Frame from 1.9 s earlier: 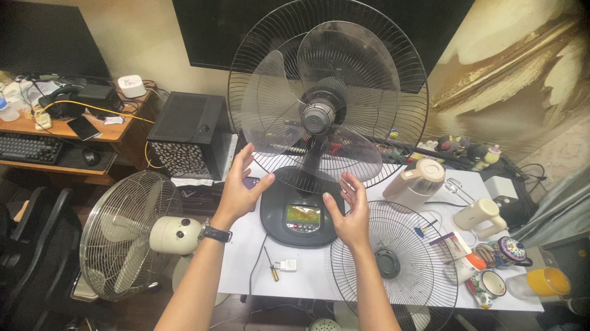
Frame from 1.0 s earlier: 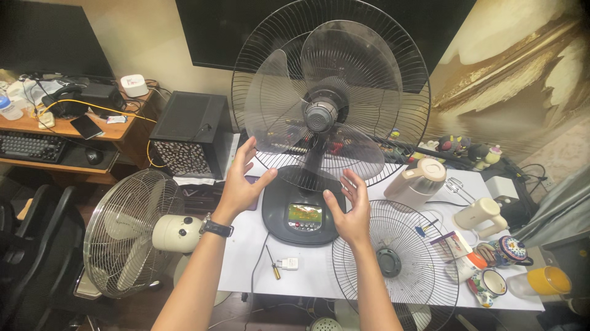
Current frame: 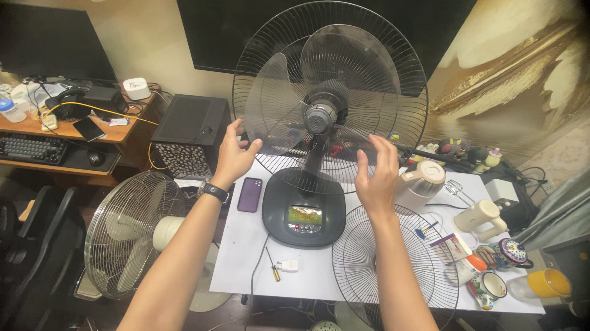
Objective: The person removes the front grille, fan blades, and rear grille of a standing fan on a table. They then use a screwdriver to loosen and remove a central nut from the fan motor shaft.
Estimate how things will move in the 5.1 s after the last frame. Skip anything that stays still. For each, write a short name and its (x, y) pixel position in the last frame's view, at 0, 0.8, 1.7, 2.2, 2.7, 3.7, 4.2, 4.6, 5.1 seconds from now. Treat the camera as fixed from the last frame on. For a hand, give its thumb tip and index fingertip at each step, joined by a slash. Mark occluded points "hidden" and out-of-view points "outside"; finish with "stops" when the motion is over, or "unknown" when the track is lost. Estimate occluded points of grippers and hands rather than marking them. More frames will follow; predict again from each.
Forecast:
round dark blade retaining cap: (317, 121) (318, 124) (323, 125) (329, 124) (329, 125) (330, 124) (333, 123) (331, 125) (329, 127)
left hand: (259, 142)/(238, 119) (262, 149)/(252, 145) (264, 158)/(255, 158) (261, 148)/(253, 145) (261, 146)/(257, 142) (260, 142)/(257, 137) (264, 146)/(256, 138) (260, 142)/(255, 131) (258, 139)/(254, 129)
right hand: (361, 152)/(371, 136) (314, 143)/(324, 113) (322, 140)/(321, 117) (324, 140)/(334, 118) (318, 133)/(345, 132) (320, 134)/(346, 128) (317, 128)/(349, 116) (316, 134)/(335, 118) (319, 139)/(334, 127)

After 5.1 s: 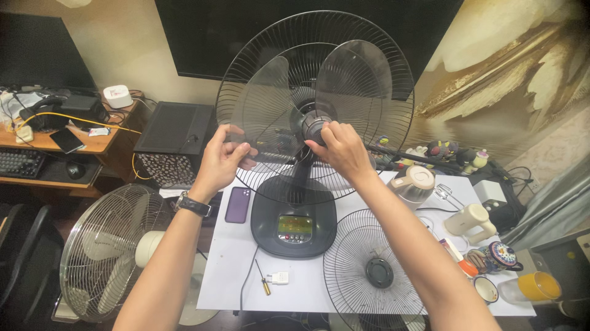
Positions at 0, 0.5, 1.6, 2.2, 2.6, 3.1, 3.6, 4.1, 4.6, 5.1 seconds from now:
left hand: (247, 144)/(242, 134) (246, 129)/(242, 118) (245, 120)/(244, 109) (246, 124)/(244, 114) (255, 121)/(248, 112) (259, 115)/(251, 107) (263, 117)/(253, 110) (258, 121)/(248, 116) stops
right hand: (309, 143)/(324, 131) (308, 139)/(331, 118) (308, 139)/(333, 129) (311, 129)/(339, 137) (310, 133)/(339, 142) (312, 139)/(340, 139) (318, 130)/(340, 142) (326, 117)/(327, 150) (308, 139)/(332, 133) (311, 134)/(339, 146)

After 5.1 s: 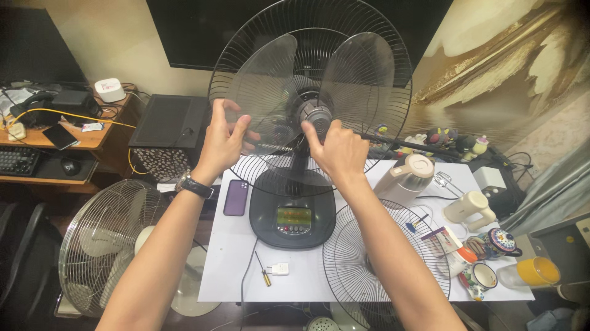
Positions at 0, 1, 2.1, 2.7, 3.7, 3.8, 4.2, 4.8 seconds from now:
left hand: (247, 116)/(237, 110) (248, 113)/(236, 107) (247, 111)/(236, 105) (246, 111)/(235, 104) (241, 110)/(236, 109) (236, 110)/(241, 109) (291, 148)/(284, 119) (299, 140)/(293, 116)
right hand: (305, 127)/(335, 139) (304, 136)/(330, 117) (304, 144)/(330, 126) (306, 142)/(326, 124) (299, 136)/(325, 118) (299, 139)/(324, 112) (305, 141)/(323, 111) (300, 136)/(319, 111)

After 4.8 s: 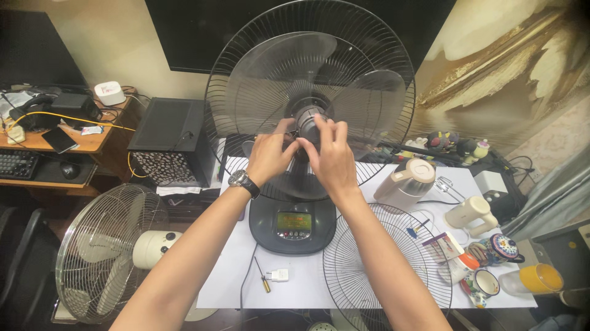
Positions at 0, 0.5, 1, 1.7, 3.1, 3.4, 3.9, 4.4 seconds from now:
round dark blade retaining cap: (313, 128) (313, 128) (314, 130) (315, 129) (334, 229) (343, 239) (345, 240) (341, 244)
left hand: (299, 144)/(293, 119) (298, 142)/(294, 118) (297, 142)/(292, 120) (298, 142)/(291, 120) (308, 140)/(291, 124) stops
right hand: (300, 140)/(319, 115) (300, 143)/(315, 117) (301, 144)/(336, 131) (311, 125)/(332, 139) (326, 236)/(341, 222) (335, 246)/(348, 233) (335, 244)/(355, 229) (380, 174)/(387, 170)

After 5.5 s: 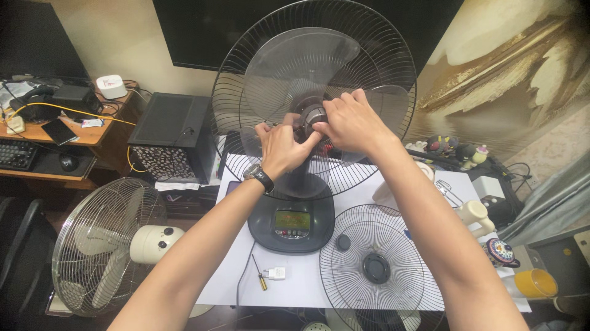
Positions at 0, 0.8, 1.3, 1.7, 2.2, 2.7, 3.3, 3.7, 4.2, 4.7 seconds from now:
translucent three-blade fan propeller: (313, 118) (312, 119) (313, 119) (315, 121) (314, 121) (315, 124) (313, 131) (315, 134) (307, 156) (270, 200)
left hand: (320, 136)/(299, 119) (313, 136)/(298, 117) (307, 148)/(293, 119) (240, 85)/(226, 63) (229, 80)/(237, 74) (230, 82)/(236, 75) (228, 84)/(233, 76) (227, 81)/(221, 68) (229, 144)/(232, 131) (198, 198)/(213, 194)
right hand: (316, 126)/(332, 116) (316, 129)/(335, 124) (314, 139)/(336, 119) (309, 130)/(334, 117) (306, 132)/(333, 121) (312, 137)/(335, 118) (311, 144)/(332, 124) (313, 147)/(332, 127) (303, 163)/(322, 145) (279, 204)/(295, 179)

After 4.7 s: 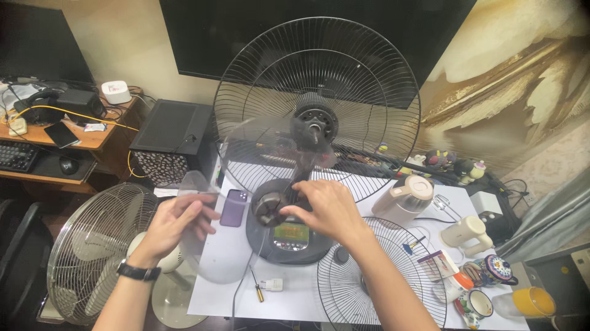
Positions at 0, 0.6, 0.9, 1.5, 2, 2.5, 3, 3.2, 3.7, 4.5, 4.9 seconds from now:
translucent three-blade fan propeller: (271, 208) (238, 245) (245, 266) (277, 257) (332, 254) (345, 245) (345, 247) (342, 250) (343, 256) (348, 265) (348, 265)
left hand: (199, 204)/(214, 201) (169, 254)/(186, 248) (189, 274)/(199, 273) (215, 235)/(216, 234) (221, 153)/(200, 125) (256, 83)/(240, 39) (237, 79)/(247, 46) (238, 86)/(242, 47) (234, 118)/(227, 88) (231, 125)/(230, 100) (229, 126)/(227, 101)
right hand: (281, 212)/(297, 187) (305, 246)/(298, 241) (305, 262)/(298, 259) (331, 259)/(323, 257) (385, 258)/(376, 257) (396, 255)/(387, 253) (389, 254)/(388, 258) (385, 256)/(390, 260) (376, 267)/(398, 265) (370, 222)/(386, 219) (335, 166)/(355, 156)

